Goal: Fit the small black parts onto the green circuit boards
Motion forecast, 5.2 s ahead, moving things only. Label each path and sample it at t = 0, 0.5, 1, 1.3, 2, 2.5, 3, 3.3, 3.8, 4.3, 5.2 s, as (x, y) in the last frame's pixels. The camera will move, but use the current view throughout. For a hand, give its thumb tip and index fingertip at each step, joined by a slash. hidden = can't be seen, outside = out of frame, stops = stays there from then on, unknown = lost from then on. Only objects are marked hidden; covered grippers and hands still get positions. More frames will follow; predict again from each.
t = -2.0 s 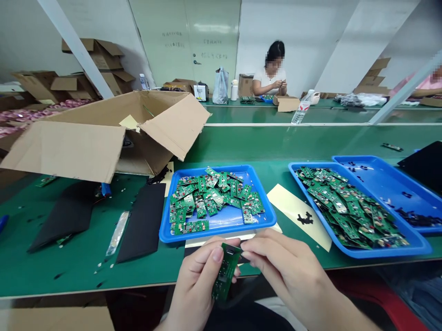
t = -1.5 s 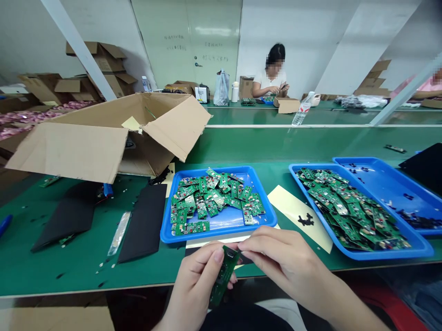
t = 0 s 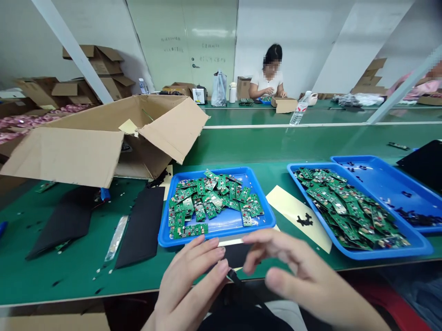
green circuit board: (227, 274) (229, 275) (236, 282) (230, 284) (228, 279) (230, 302) (222, 273) (230, 265) (236, 256) (232, 263) (233, 253)
thin black foam strip: (240, 289) (238, 295) (248, 301) (248, 299) (259, 282) (267, 271) (261, 276) hidden hidden hidden hidden
left hand: (212, 274)/(230, 266) (213, 287)/(224, 273) (224, 303)/(236, 288) (211, 290)/(230, 284) (217, 279)/(227, 283) (229, 310)/(234, 312) (223, 282)/(218, 260) (234, 309)/(238, 247) (237, 293)/(233, 252) (231, 282)/(237, 239) (233, 259)/(249, 236)
right hand: (264, 275)/(244, 243) (251, 317)/(223, 265) (255, 317)/(223, 265) (251, 314)/(232, 263) (269, 292)/(245, 260) (247, 284)/(225, 272) (234, 285)/(217, 256) (244, 276)/(224, 252) (248, 276)/(235, 289) (250, 267)/(240, 287) (252, 253)/(241, 265)

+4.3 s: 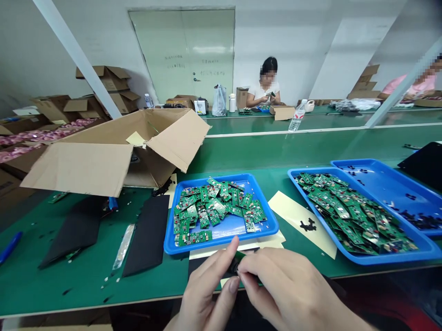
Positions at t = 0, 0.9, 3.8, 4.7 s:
green circuit board: hidden hidden (182, 231) (218, 248)
thin black foam strip: hidden hidden (305, 213) (241, 238)
left hand: (236, 282)/(239, 240) (237, 262)/(251, 238) (181, 210)/(177, 202) (212, 254)/(222, 241)
right hand: (253, 267)/(244, 287) (254, 255)/(245, 267) (299, 225)/(294, 221) (237, 241)/(239, 233)

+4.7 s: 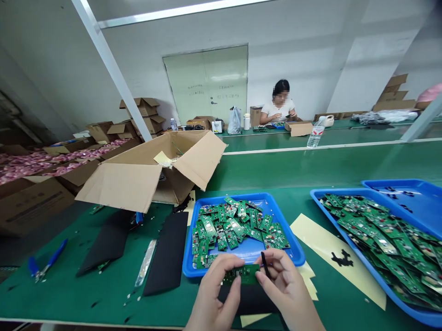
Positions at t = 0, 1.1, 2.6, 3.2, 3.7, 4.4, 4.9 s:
green circuit board: (242, 274) (244, 287) (258, 316) (257, 316) (257, 314) (264, 321) (260, 296)
thin black foam strip: (265, 265) (265, 318) hidden hidden hidden (264, 264) (268, 262)
left hand: (236, 279)/(245, 266) (269, 292)/(255, 300) (268, 291)/(276, 315) (265, 283)/(270, 312) (262, 283)/(265, 327) (270, 293)/outside (260, 291)/outside
right hand: (262, 268)/(262, 259) (270, 293)/(261, 296) (275, 293)/(278, 318) (273, 290)/(276, 313) (276, 279)/(272, 292) (290, 277)/(280, 250) (271, 290)/(264, 291)

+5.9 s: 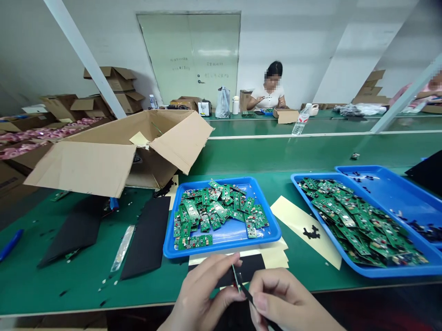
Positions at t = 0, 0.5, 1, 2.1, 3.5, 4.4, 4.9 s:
thin black foam strip: (251, 300) hidden hidden (243, 244) hidden hidden hidden
left hand: (241, 293)/(245, 260) (249, 308)/(249, 275) (238, 293)/(246, 262) (237, 266)/(240, 297) (241, 299)/(241, 271) (238, 283)/(245, 259) (237, 270)/(248, 266)
right hand: (251, 301)/(258, 322) (242, 303)/(257, 314) (245, 269)/(250, 285) (253, 257)/(235, 259) (244, 297)/(252, 329) (246, 274)/(252, 301) (248, 266)/(246, 283)

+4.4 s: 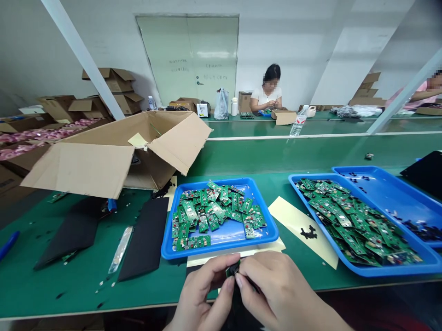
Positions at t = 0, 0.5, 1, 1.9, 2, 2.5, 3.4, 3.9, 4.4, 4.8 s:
green circuit board: (233, 270) (229, 274) (225, 277) (259, 219) hidden hidden hidden hidden hidden hidden
green circuit board: hidden hidden hidden hidden hidden hidden (187, 241) (214, 255) (208, 267) (215, 276)
thin black foam strip: hidden hidden (260, 279) (281, 228) (308, 204) (345, 188) (247, 231) (235, 257) (231, 261) (233, 264)
left hand: (235, 282)/(242, 259) (234, 270)/(245, 266) (217, 255)/(218, 241) (221, 234)/(218, 216) (217, 235)/(215, 219) (191, 231)/(190, 223) (189, 236)/(198, 233) (208, 257)/(200, 233) (225, 258)/(220, 247) (238, 273)/(224, 279)
right hand: (243, 274)/(249, 300) (245, 266)/(243, 283) (239, 303)/(252, 288) (267, 222)/(276, 229) (292, 199)/(295, 202) (333, 181)/(334, 184) (239, 234)/(240, 239) (222, 268)/(229, 263) (237, 273)/(228, 255) (241, 264)/(226, 254)

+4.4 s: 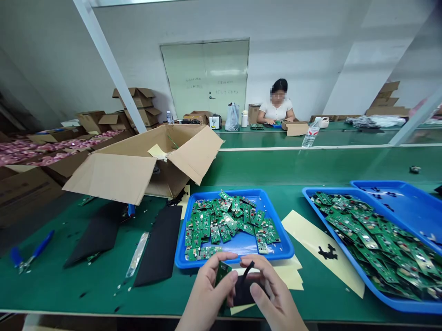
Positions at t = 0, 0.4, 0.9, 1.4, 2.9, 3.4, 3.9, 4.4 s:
green circuit board: (224, 277) (230, 287) (233, 290) (236, 308) (243, 315) (239, 299) (242, 302) (243, 291)
thin black foam strip: (247, 273) (248, 276) (251, 281) (264, 279) hidden hidden hidden (253, 290)
left hand: (240, 269)/(235, 258) (254, 286)/(239, 291) (255, 286)/(246, 293) (244, 279)/(244, 259) (252, 283)/(262, 283) (243, 277)/(251, 268) (248, 275)/(257, 276) (247, 275)/(252, 295)
right hand: (254, 286)/(243, 266) (256, 277)/(240, 265) (254, 283)/(249, 291) (269, 282)/(262, 289) (259, 286)/(259, 299) (257, 287)/(261, 309) (259, 283)/(264, 307) (260, 275)/(256, 285)

